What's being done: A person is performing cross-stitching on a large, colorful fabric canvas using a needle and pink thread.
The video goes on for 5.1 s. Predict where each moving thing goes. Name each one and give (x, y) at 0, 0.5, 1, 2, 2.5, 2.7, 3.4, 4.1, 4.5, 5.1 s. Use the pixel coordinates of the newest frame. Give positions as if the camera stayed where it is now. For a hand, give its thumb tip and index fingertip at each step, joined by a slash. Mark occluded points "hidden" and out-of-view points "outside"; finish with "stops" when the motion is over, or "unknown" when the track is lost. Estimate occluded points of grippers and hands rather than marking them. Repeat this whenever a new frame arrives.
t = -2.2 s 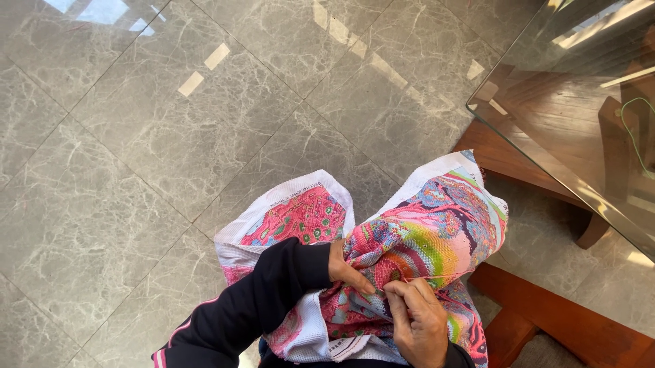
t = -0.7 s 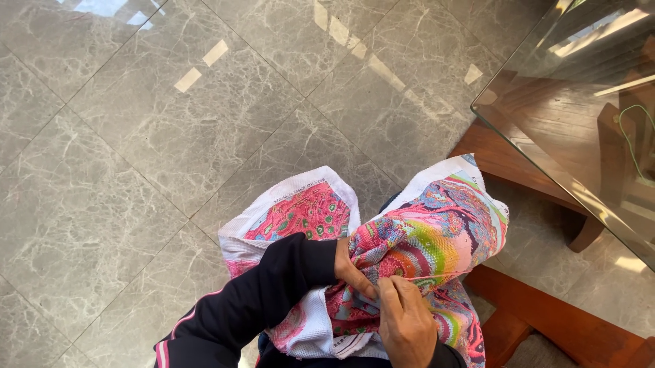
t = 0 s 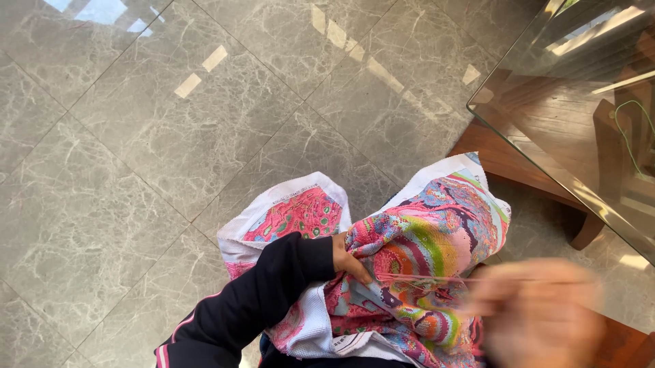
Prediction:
needle with pink thread: (473, 280) hidden hidden (380, 281) (381, 283) (378, 283) (493, 360) (432, 316) (402, 294) (381, 292)
left hand: (370, 284)/(387, 263) (376, 285)/(384, 264) (372, 291)/(385, 270) (370, 284)/(386, 268) (365, 286)/(375, 277) (366, 285)/(379, 272) (380, 298)/(399, 260) (377, 300)/(390, 271) (368, 298)/(384, 282) (370, 296)/(386, 281)

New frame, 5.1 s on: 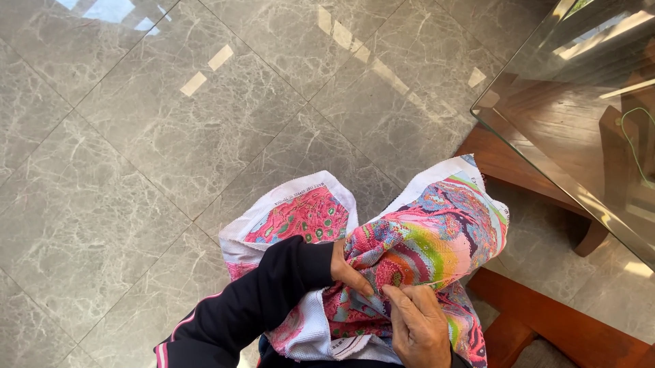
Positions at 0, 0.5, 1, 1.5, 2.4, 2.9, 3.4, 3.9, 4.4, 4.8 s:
needle with pink thread: (383, 289) (382, 290) (381, 287) (379, 285) (386, 268) (474, 286) (537, 299) (384, 281) (380, 274) (387, 267)
left hand: (372, 294)/(387, 278) (372, 297)/(392, 274) (368, 289)/(380, 278) (374, 284)/(394, 266) (373, 299)/(395, 277) (372, 291)/(385, 266) (373, 294)/(392, 258) (368, 284)/(390, 264) (371, 284)/(392, 259) (369, 283)/(389, 263)
right hand: (391, 297)/(386, 284) (390, 297)/(385, 286) (387, 293)/(386, 285) (384, 286)/(384, 284) (392, 281)/(388, 281) unknown

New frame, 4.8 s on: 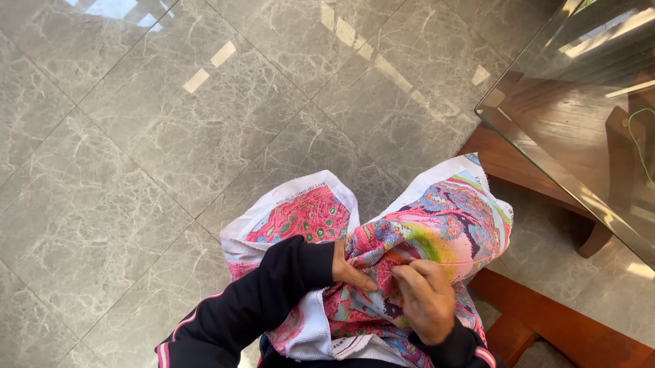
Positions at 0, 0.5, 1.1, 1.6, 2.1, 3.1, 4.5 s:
colorful cross-stitch canvas: (383, 260) (383, 261) (400, 262) (410, 272) (397, 266) (384, 263) (383, 260)
needle with pink thread: (393, 272) (383, 289) (413, 278) (415, 278) (417, 279) (384, 288) (384, 285)
left hand: (375, 288)/(395, 267) (375, 288)/(393, 271) (400, 274)/(378, 262) (400, 263)/(394, 269) (370, 234)/(346, 197) (377, 290)/(392, 268) (378, 288)/(389, 272)
right hand: (397, 275)/(398, 270) (391, 297)/(388, 284) (432, 277)/(425, 276) (422, 283)/(417, 280) (427, 286)/(415, 285) (390, 297)/(389, 284) (390, 284)/(387, 288)

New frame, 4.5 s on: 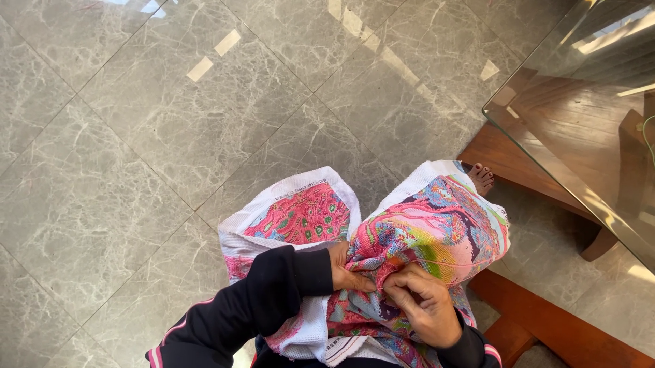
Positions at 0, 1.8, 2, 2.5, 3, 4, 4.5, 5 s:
colorful cross-stitch canvas: (383, 261) (383, 275) stops
needle with pink thread: (383, 287) (374, 300) (381, 325) (450, 354) outside (383, 302) (381, 300) (374, 292)
left hand: (376, 290)/(388, 273) (378, 303)/(396, 281) (378, 303)/(396, 279) (385, 304)/(396, 278) (383, 320)/(402, 280) (373, 310)/(395, 278) (374, 313)/(397, 278) (377, 306)/(386, 281)
right hand: (389, 286)/(385, 290) (379, 306)/(373, 300) (386, 346)/(382, 336) unknown

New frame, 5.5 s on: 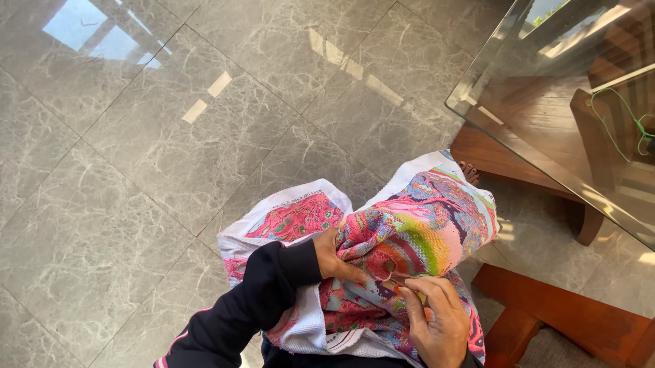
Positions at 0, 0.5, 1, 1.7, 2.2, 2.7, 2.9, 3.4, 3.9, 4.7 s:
colorful cross-stitch canvas: (376, 259) (378, 264) (385, 289) (382, 300) (379, 298) (396, 305) (402, 306) (407, 310) (407, 307) (403, 303)
needle with pink thread: (397, 284) (375, 284) (387, 332) (378, 338) (379, 338) (406, 346) (414, 357) (406, 351) stops
left hand: (370, 284)/(383, 259) (372, 287)/(374, 268) (382, 314)/(384, 290) (380, 328)/(383, 296) (373, 331)/(381, 310) (407, 337)/(411, 317) (412, 345)/(415, 322) (410, 345)/(413, 323) (411, 338)/(414, 317) (408, 335)/(413, 316)
right hand: (401, 289)/(405, 281) (376, 288)/(376, 289) (386, 336)/(388, 350) (376, 341)/(381, 355) (380, 344)/(381, 354) (405, 355)/(405, 363) (414, 364)/outside (407, 356)/(409, 355) (413, 361)/(419, 354) (413, 357)/(414, 351)

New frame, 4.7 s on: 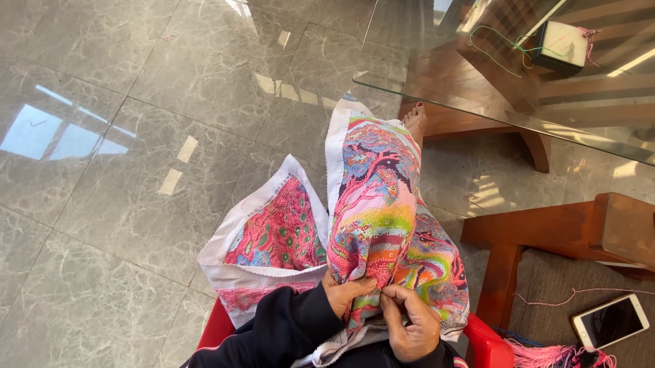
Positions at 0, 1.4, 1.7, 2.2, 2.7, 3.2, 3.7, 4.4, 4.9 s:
colorful cross-stitch canvas: (364, 256) (344, 249) (335, 239) (346, 222) (364, 220) (352, 241) (343, 231) (336, 226) (336, 225)
needle with pink thread: (381, 291) (348, 268) (342, 223) (510, 156) (507, 200) (418, 188) (398, 202) (352, 240) (350, 240)
left hand: (377, 281)/(377, 263) (358, 278)/(362, 251) (337, 265)/(348, 235) (340, 252)/(358, 224) (360, 238)/(373, 219) (347, 259)/(367, 227) (338, 253)/(360, 226) (335, 245)/(353, 225) (335, 245)/(353, 224)
right hand: (384, 298)/(385, 292) (354, 271)/(354, 264) (351, 214)/(348, 228) (480, 91)/(477, 103) (509, 169)/(510, 160) (406, 202)/(419, 184) (400, 212)/(409, 203) (364, 249)/(353, 237) (361, 249)/(350, 235)

